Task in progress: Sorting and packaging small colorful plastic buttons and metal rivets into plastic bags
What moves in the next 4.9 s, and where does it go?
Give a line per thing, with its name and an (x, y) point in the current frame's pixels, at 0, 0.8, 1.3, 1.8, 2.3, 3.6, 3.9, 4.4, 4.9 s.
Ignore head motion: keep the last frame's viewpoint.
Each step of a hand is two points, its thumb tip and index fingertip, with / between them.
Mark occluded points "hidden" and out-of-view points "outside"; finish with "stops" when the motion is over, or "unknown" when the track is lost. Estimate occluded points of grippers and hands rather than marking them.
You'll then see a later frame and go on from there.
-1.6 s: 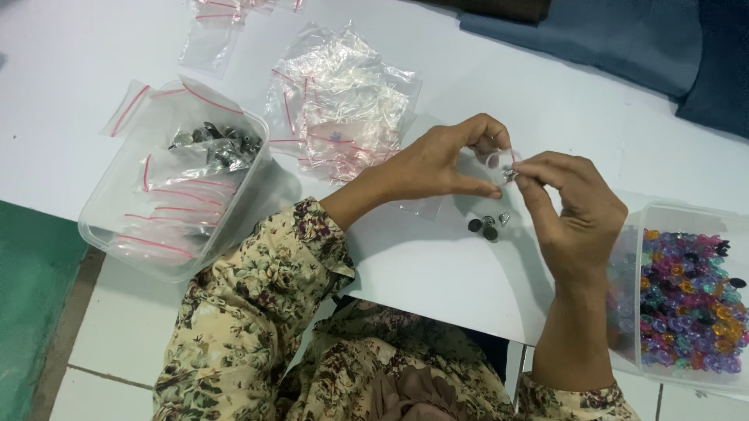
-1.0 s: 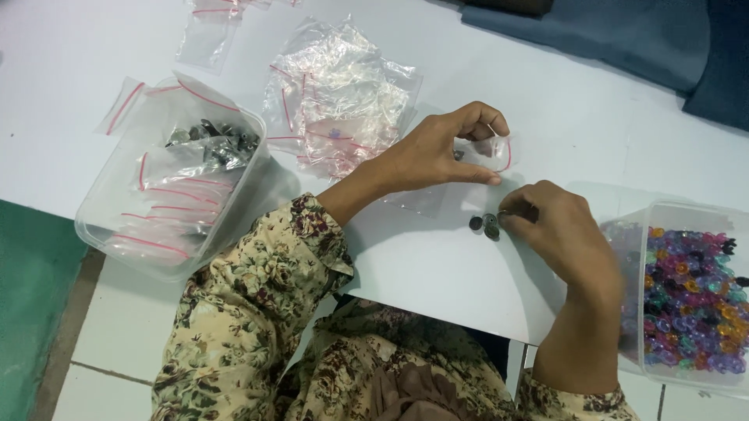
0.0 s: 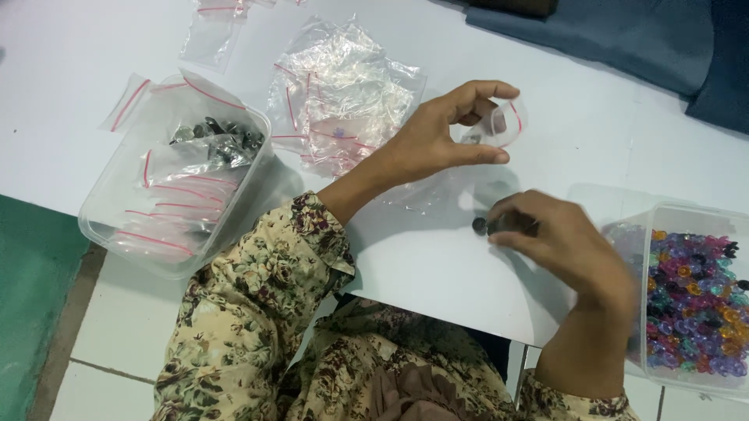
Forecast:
small clear zip bag with red seal: (495, 125) (500, 161) (496, 123) (496, 145) (495, 133) (494, 157) (496, 134) (541, 149) (541, 143)
silver metal rivet: (494, 228) (519, 162) hidden hidden hidden hidden hidden hidden hidden
left hand: (504, 163)/(513, 98) (511, 194)/(532, 135) (506, 157)/(515, 94) (508, 179)/(523, 118) (507, 168)/(519, 105) (507, 150)/(533, 116) (494, 125)/(530, 110) (514, 172)/(524, 144) (516, 156)/(513, 152)
right hand: (494, 240)/(490, 224) (540, 171)/(550, 159) (492, 219)/(482, 211) (540, 170)/(542, 169) (531, 176)/(528, 172) (549, 162)/(556, 143) (518, 166)/(537, 129) (525, 158)/(534, 156) (529, 153)/(526, 172)

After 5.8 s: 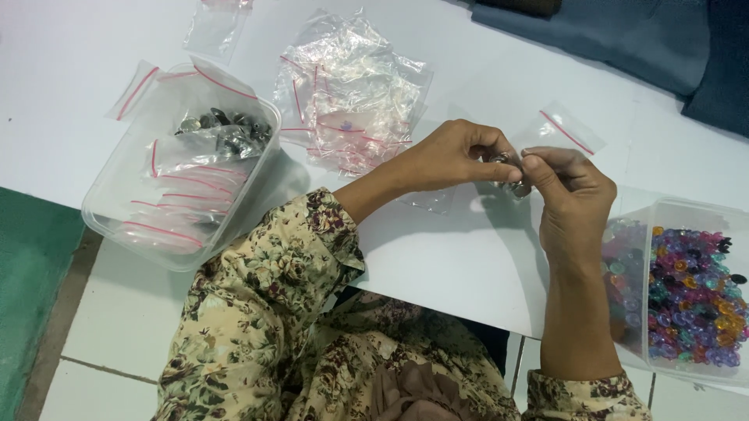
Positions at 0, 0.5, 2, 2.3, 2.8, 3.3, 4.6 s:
small clear zip bag with red seal: (540, 150) (536, 157) (489, 161) (423, 187) (177, 105) hidden hidden
left hand: (519, 176)/(516, 172) (516, 180)/(510, 176) (365, 148)/(359, 121) (253, 184)/(231, 155) (253, 189)/(224, 163) (241, 194)/(205, 161) (606, 232)/(602, 239)
right hand: (528, 157)/(529, 155) (531, 157)/(529, 154) (514, 161)/(512, 153) (452, 176)/(450, 168) (207, 85)/(205, 62) (381, 158)/(381, 124) (633, 257)/(637, 263)

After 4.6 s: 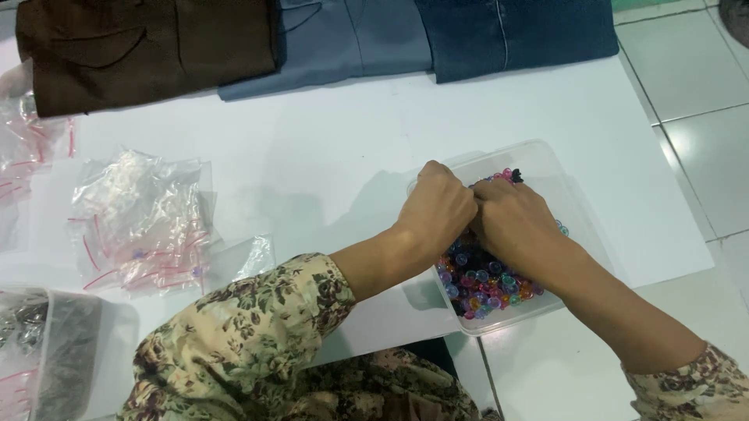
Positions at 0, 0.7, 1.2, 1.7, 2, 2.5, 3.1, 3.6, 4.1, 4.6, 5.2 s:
silver metal rivet: hidden hidden (351, 236) (328, 210) stops
silver metal rivet: hidden hidden hidden hidden hidden hidden hidden hidden hidden (340, 226) (326, 233)
silver metal rivet: hidden hidden hidden hidden hidden hidden hidden hidden hidden (379, 226) (352, 231)
left hand: (431, 208)/(429, 217) (429, 204)/(431, 210) (293, 233)/(305, 245) (297, 232)/(297, 226) (260, 254)/(260, 251) (410, 222)/(422, 214) (438, 213)/(437, 225) (436, 215)/(438, 220) (439, 206)/(440, 210) (319, 228)/(310, 246) (327, 232)/(328, 223)
right hand: (473, 214)/(482, 216) (470, 219)/(468, 206) (346, 237)/(354, 234) (384, 201)/(380, 193) (454, 216)/(449, 205) (470, 216)/(457, 217) (471, 214)/(476, 216) (463, 213)/(474, 216) (464, 196)/(478, 205) (381, 230)/(380, 224) (379, 220)/(379, 214)

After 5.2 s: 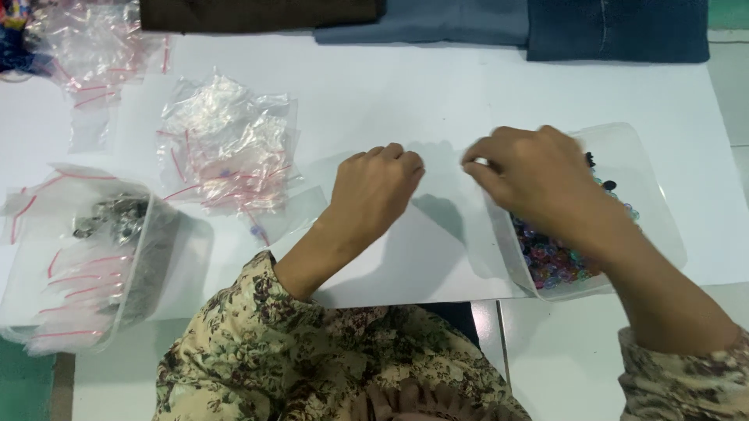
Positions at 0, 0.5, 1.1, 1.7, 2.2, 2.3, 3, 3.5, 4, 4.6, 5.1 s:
silver metal rivet: (400, 180) (385, 185) stops
silver metal rivet: (426, 181) (402, 183) stops
silver metal rivet: hidden hidden hidden hidden hidden hidden hidden (440, 183) (416, 189) (392, 194) (392, 194)
silver metal rivet: hidden hidden hidden hidden hidden hidden hidden (470, 185) (408, 192) (403, 197) (403, 197)
left hand: (411, 175)/(412, 167) (517, 178)/(516, 173) (518, 167)/(520, 164) (524, 184)/(526, 164) (515, 175)/(529, 170) (516, 177)/(526, 175) (520, 171)/(531, 171) (437, 182)/(444, 179) (386, 190)/(394, 186) (513, 189)/(544, 187) (528, 167)/(542, 166)
right hand: (472, 167)/(469, 163) (505, 200)/(515, 190) (499, 197)/(512, 199) (532, 183)/(519, 188) (520, 211)/(519, 211) (527, 204)/(530, 206) (523, 195)/(530, 192) (478, 187)/(481, 180) (418, 192)/(420, 189) (571, 185)/(539, 182) (581, 194)/(545, 188)

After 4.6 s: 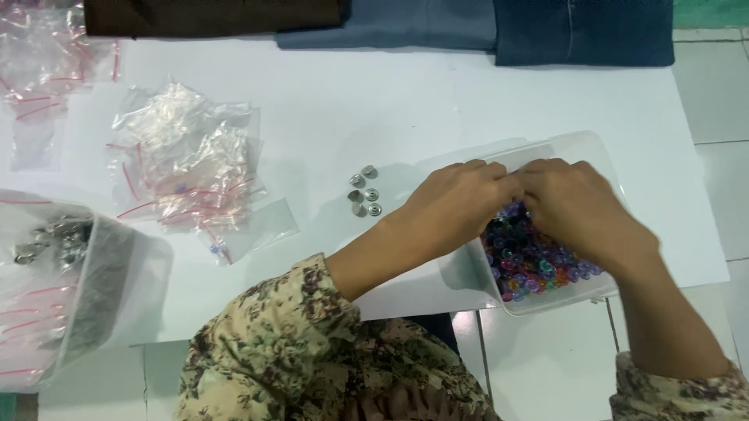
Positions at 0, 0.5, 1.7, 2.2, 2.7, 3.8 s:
left hand: (481, 200)/(511, 198) (495, 178)/(509, 177) (495, 177)/(509, 176) (496, 178)/(503, 177) (493, 178)/(505, 178) (489, 177)/(492, 181)
right hand: (538, 194)/(509, 190) (548, 204)/(514, 197) (529, 172)/(532, 175) (537, 182)/(544, 185) (539, 170)/(541, 176) (504, 170)/(519, 194)

